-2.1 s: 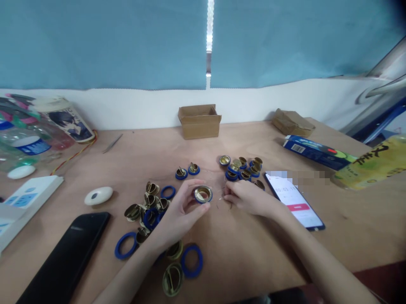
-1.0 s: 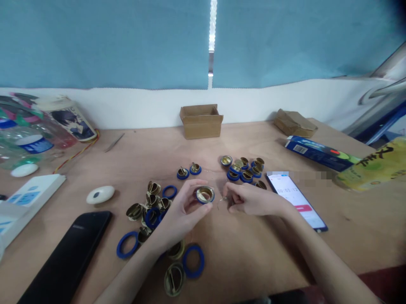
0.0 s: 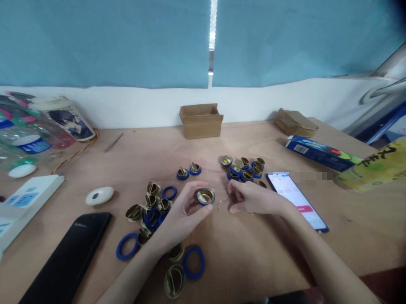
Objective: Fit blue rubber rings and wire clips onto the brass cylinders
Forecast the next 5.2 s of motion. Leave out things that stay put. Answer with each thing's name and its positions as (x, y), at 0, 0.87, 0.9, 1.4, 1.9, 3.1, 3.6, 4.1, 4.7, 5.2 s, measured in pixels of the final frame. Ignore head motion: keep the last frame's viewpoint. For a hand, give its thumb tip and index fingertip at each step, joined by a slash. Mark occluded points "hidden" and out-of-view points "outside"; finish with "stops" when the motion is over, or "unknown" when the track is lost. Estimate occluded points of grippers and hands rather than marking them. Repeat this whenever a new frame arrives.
brass cylinder with blue ring: (205, 197) (205, 196) (205, 196) (205, 196) (204, 196) (205, 197) (211, 206) (208, 204) (186, 183) (193, 188)
left hand: (212, 205)/(207, 188) (211, 205)/(207, 189) (211, 205)/(207, 189) (211, 205)/(207, 190) (211, 205)/(207, 190) (211, 206)/(208, 191) (215, 214)/(218, 203) (216, 212)/(218, 198) (193, 187)/(186, 177) (199, 192)/(193, 181)
right hand: (232, 212)/(231, 198) (232, 211)/(235, 206) (232, 211)/(235, 206) (244, 212)/(236, 208) (244, 209)/(237, 211) (236, 198)/(235, 201) (222, 197)/(220, 200) (219, 201)/(215, 204) (224, 197)/(224, 197) (205, 195)/(214, 194)

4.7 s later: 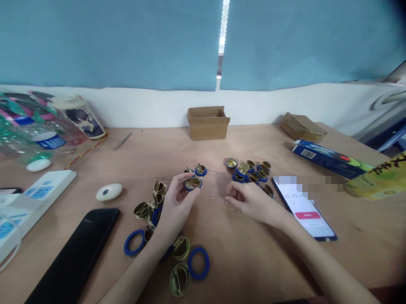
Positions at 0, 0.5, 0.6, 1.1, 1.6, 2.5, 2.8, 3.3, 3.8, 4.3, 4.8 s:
brass cylinder with blue ring: (193, 183) (200, 189) (200, 189) (201, 189) (200, 189) (201, 186) (200, 188) (199, 190) (202, 190) (202, 189) (211, 194)
thin wire clip: hidden (209, 197) (209, 197) (210, 196) (212, 194) (211, 193) (212, 194) (211, 190) (212, 191) (220, 186) (220, 188)
left hand: (200, 187)/(194, 177) (206, 192)/(200, 181) (206, 192)/(200, 181) (207, 193)/(201, 181) (207, 194)/(201, 181) (200, 188)/(200, 174) (196, 185)/(199, 175) (193, 185)/(200, 176) (198, 189)/(202, 179) (209, 197)/(200, 177) (215, 205)/(212, 182)
right hand: (229, 198)/(229, 199) (210, 196)/(219, 195) (211, 195)/(219, 194) (211, 195)/(220, 193) (217, 193)/(220, 193) (209, 191)/(214, 198) (212, 190)/(214, 200) (214, 187)/(212, 191) (213, 193)/(210, 198) (221, 188)/(223, 192) (224, 189)/(223, 194)

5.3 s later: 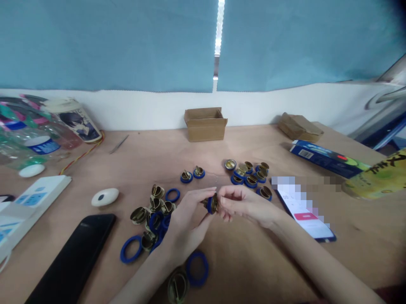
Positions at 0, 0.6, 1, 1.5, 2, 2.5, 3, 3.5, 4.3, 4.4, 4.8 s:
brass cylinder with blue ring: (213, 204) (213, 208) (214, 210) (214, 212) (212, 203) (211, 202) (211, 200) (210, 200) (224, 181) (236, 176) (220, 188)
thin wire clip: (218, 199) (218, 203) (218, 206) (219, 208) (216, 198) (216, 198) (215, 197) hidden hidden hidden hidden
left hand: (210, 210)/(215, 194) (208, 211)/(218, 200) (205, 210)/(220, 197) (202, 212)/(220, 201) (213, 213)/(216, 189) (213, 209)/(216, 192) (214, 210)/(211, 189) (216, 208)/(212, 190) (210, 205)/(206, 187) (206, 203)/(207, 194) (203, 201)/(206, 203)
right hand: (220, 201)/(220, 208) (218, 204)/(222, 214) (214, 209)/(221, 214) (215, 212)/(219, 216) (216, 194)/(222, 208) (214, 194)/(219, 205) (215, 196)/(218, 203) (216, 194)/(219, 203) (232, 179)/(232, 184) (242, 171)/(243, 177) (225, 184)/(226, 190)

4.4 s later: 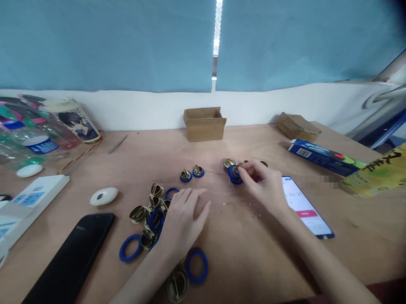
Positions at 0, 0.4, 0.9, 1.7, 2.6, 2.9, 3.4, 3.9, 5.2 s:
brass cylinder with blue ring: (235, 174) (219, 187) (216, 186) stops
blue rubber ring: (197, 266) (197, 266) (197, 266) (199, 266) (220, 187) (217, 183) (207, 191) stops
brass cylinder: hidden hidden hidden (185, 203) (202, 197) (205, 196) (207, 192) stops
left hand: (206, 201)/(207, 193) (202, 200)/(206, 201) (193, 194)/(194, 192) (189, 206)/(188, 203) (212, 203)/(205, 192) (213, 206)/(209, 192) (213, 205)/(206, 187) (209, 196)/(205, 181) (203, 191)/(199, 180)
right hand: (241, 169)/(242, 175) (225, 183)/(225, 189) (224, 182)/(220, 180) (199, 285)/(202, 252) (218, 194)/(218, 180) (226, 189)/(215, 181) (218, 200)/(209, 202) (213, 200)/(207, 182) (214, 194)/(212, 197)

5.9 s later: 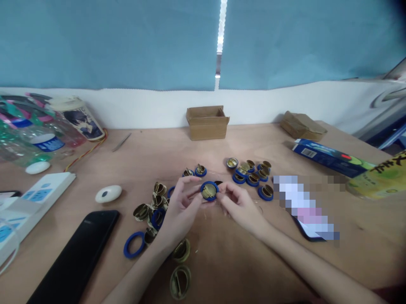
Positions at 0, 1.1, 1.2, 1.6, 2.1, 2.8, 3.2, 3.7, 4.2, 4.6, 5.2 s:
blue rubber ring: (209, 191) (212, 189) (211, 189) (211, 190) (211, 188) (216, 194) (219, 199) (204, 183) (204, 185) (205, 187) (208, 197)
brass cylinder: (209, 192) (212, 191) (211, 192) (211, 192) (211, 191) (217, 197) (221, 204) (207, 186) (206, 186) (205, 187) (208, 197)
thin wire clip: hidden hidden hidden hidden hidden hidden hidden (230, 206) (225, 210) (225, 209) (222, 196)
left hand: (207, 191)/(199, 181) (211, 195)/(215, 190) (211, 196)/(214, 189) (210, 198)/(213, 191) (210, 198)/(212, 190) (211, 197)/(219, 188) (213, 203)/(220, 197) (204, 187)/(203, 191) (204, 187)/(200, 192) (207, 195)/(197, 181) (211, 206)/(205, 186)
right hand: (215, 195)/(218, 198) (217, 194)/(215, 189) (217, 196)/(215, 190) (217, 199)/(216, 192) (217, 198)/(214, 189) (224, 192)/(223, 196) (225, 196)/(225, 200) (231, 197)/(232, 199) (223, 209)/(228, 204) (226, 207)/(229, 207) (225, 194)/(228, 195)

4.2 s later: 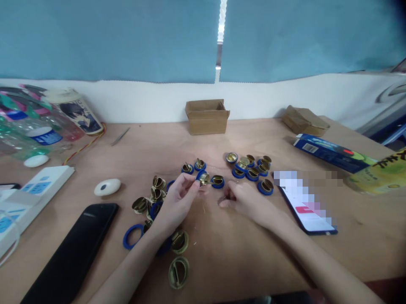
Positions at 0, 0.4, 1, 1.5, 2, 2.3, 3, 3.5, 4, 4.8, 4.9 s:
blue rubber ring: (202, 178) (203, 180) (206, 190) (207, 193) (210, 197) (211, 197) (209, 193) (208, 191) (211, 196) (215, 197) (215, 199)
brass cylinder: (204, 180) (204, 180) (206, 190) (209, 193) (213, 197) (213, 197) (211, 193) (210, 191) (214, 196) (219, 194) (218, 194)
thin wire clip: (223, 203) (223, 203) (221, 189) (217, 192) (217, 197) (217, 197) (219, 192) (217, 193) (221, 191) (220, 196) (220, 197)
left hand: (202, 181)/(199, 185) (206, 189)/(196, 175) (209, 199)/(204, 180) (211, 201)/(210, 182) (214, 205)/(214, 187) (213, 203)/(216, 184) (211, 202)/(205, 177) (211, 202)/(200, 177) (213, 206)/(212, 185) (211, 211)/(219, 200) (210, 212)/(217, 202)
right hand: (222, 203)/(227, 198) (225, 201)/(228, 201) (224, 187)/(227, 189) (220, 189)/(221, 190) (216, 196)/(219, 198) (215, 201)/(220, 202) (223, 192)/(226, 196) (221, 199)/(223, 199) (225, 192)/(226, 194) (219, 203)/(223, 204) (220, 203)/(223, 205)

